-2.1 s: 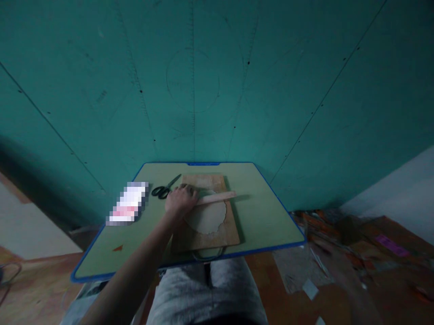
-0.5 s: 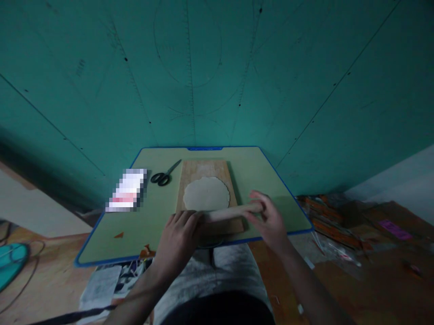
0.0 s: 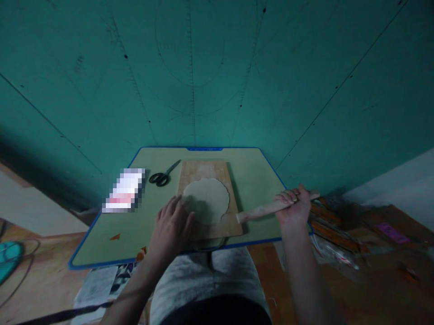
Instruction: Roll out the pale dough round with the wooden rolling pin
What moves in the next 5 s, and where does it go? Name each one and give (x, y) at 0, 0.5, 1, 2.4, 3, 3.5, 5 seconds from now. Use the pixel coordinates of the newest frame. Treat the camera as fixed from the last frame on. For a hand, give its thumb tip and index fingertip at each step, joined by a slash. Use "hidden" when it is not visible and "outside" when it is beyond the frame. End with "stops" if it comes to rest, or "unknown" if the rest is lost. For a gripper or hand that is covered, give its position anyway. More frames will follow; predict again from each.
wooden rolling pin: (278, 207) (267, 200) (268, 200) (280, 215) (272, 213) (250, 213) (189, 209)
left hand: (194, 215)/(193, 203) (190, 217)/(188, 202) (190, 217)/(188, 203) (176, 249)/(173, 259) (125, 269)/(134, 267) (217, 252)/(219, 234) (158, 218)/(160, 224)
right hand: (297, 181)/(297, 196) (283, 178)/(284, 193) (285, 177)/(285, 191) (298, 191)/(300, 204) (286, 191)/(292, 203) (265, 185)/(269, 196) (210, 180)/(210, 178)

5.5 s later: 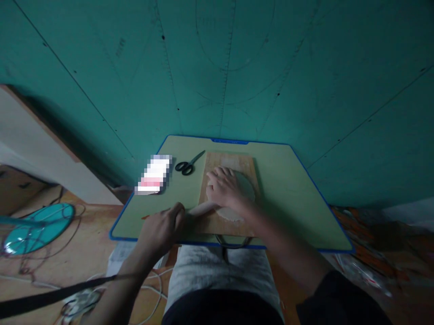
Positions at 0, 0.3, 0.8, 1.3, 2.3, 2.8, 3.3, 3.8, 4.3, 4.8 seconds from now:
wooden rolling pin: (201, 209) (205, 220) (214, 223) (228, 209) (231, 185) (233, 186) (237, 178) (237, 175) (229, 188) (222, 177)
left hand: (181, 213)/(182, 219) (193, 230)/(192, 227) (206, 243)/(200, 216) (220, 191)/(213, 176) (247, 171)/(241, 169) (238, 175)/(237, 170) (250, 160)/(243, 161) (246, 155)/(240, 157) (228, 189)/(227, 182) (221, 173)/(216, 163)
right hand: (209, 184)/(208, 179) (215, 198)/(212, 185) (223, 222)/(224, 201) (249, 224)/(248, 202) (262, 172)/(258, 168) (254, 192)/(256, 183) (262, 176)/(258, 173) (263, 174)/(258, 171) (248, 188)/(252, 174) (240, 163)/(242, 156)

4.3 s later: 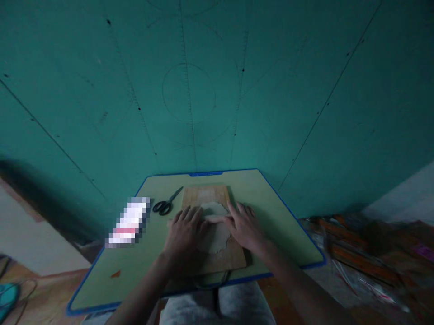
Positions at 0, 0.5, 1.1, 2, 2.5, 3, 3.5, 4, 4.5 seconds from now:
wooden rolling pin: (207, 220) (202, 210) (201, 206) (200, 229) (219, 228) (215, 230) (240, 237) stops
left hand: (205, 222)/(205, 214) (198, 206)/(194, 197) (196, 200)/(187, 195) (198, 266)/(202, 236) (232, 274)/(242, 244) (213, 262)/(233, 241) (193, 222)/(190, 224) (194, 215)/(193, 212) (191, 213)/(195, 212)
right hand: (224, 217)/(227, 203) (217, 194)/(218, 186) (212, 191)/(213, 185) (188, 195)/(195, 189) (218, 197)/(216, 189) (212, 201)/(207, 193) (233, 204)/(225, 191) (232, 203)/(226, 193) (231, 203)/(227, 194)

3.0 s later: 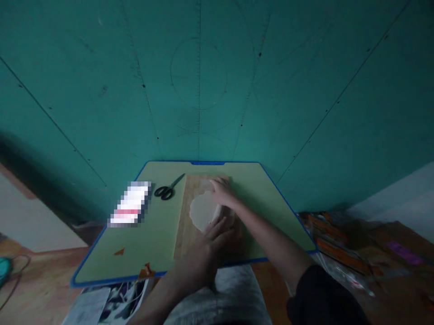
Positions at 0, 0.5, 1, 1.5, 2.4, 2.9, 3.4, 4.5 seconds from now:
wooden rolling pin: (216, 218) (239, 225) (239, 227) (240, 226) (240, 227) (241, 227) (241, 227) (203, 217)
left hand: (215, 246)/(235, 228) (195, 209)/(192, 210) (196, 202)/(194, 199) (193, 200)/(196, 199) (213, 208)/(204, 193) (211, 215)/(206, 199) (184, 201)/(189, 194) (191, 250)/(197, 231)
right hand: (213, 190)/(208, 182) (234, 194)/(227, 181) (233, 193)/(227, 184) (232, 193)/(228, 184) (233, 193)/(229, 185) (233, 193)/(230, 186) (233, 191)/(231, 186) (198, 182)/(195, 184)

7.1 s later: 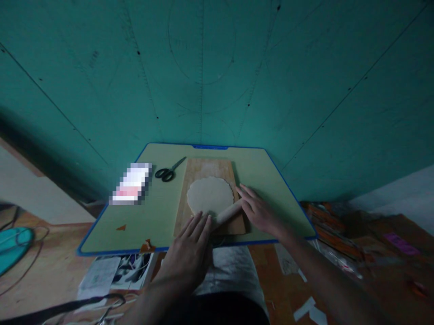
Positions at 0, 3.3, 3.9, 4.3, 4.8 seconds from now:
wooden rolling pin: (222, 217) (228, 214) (207, 201) (205, 200) (200, 191)
left hand: (206, 244)/(214, 218) (197, 255)/(199, 225) (180, 222)/(191, 208) (186, 210)/(189, 203) (188, 192)/(186, 185)
right hand: (241, 199)/(234, 187) (243, 177)/(243, 177) (231, 178)/(233, 186) (228, 182)/(223, 181) (215, 169)/(212, 167)

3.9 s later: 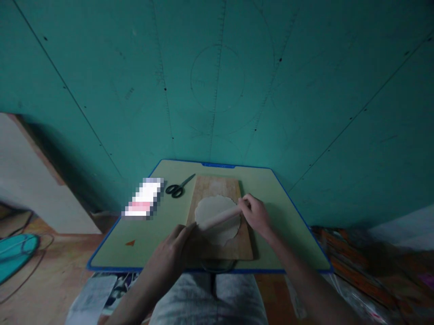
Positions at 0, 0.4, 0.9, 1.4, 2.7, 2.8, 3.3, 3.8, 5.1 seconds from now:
wooden rolling pin: (214, 220) (212, 219) (207, 209) (203, 201) (212, 213) (213, 211) (213, 211) (212, 209) (205, 206)
left hand: (187, 241)/(198, 226) (193, 229)/(196, 221) (196, 209)/(194, 203) (186, 191)/(186, 194) (199, 221)/(200, 214) (199, 221)/(201, 211) (199, 222)/(199, 210) (198, 221)/(198, 211) (201, 211)/(197, 202)
right hand: (239, 199)/(240, 206) (235, 201)/(230, 200) (223, 188)/(219, 185) (217, 174)/(215, 174) (228, 192)/(224, 187) (234, 187)/(232, 184) (312, 200)/(310, 203) (303, 204)/(295, 201) (216, 190)/(213, 189)

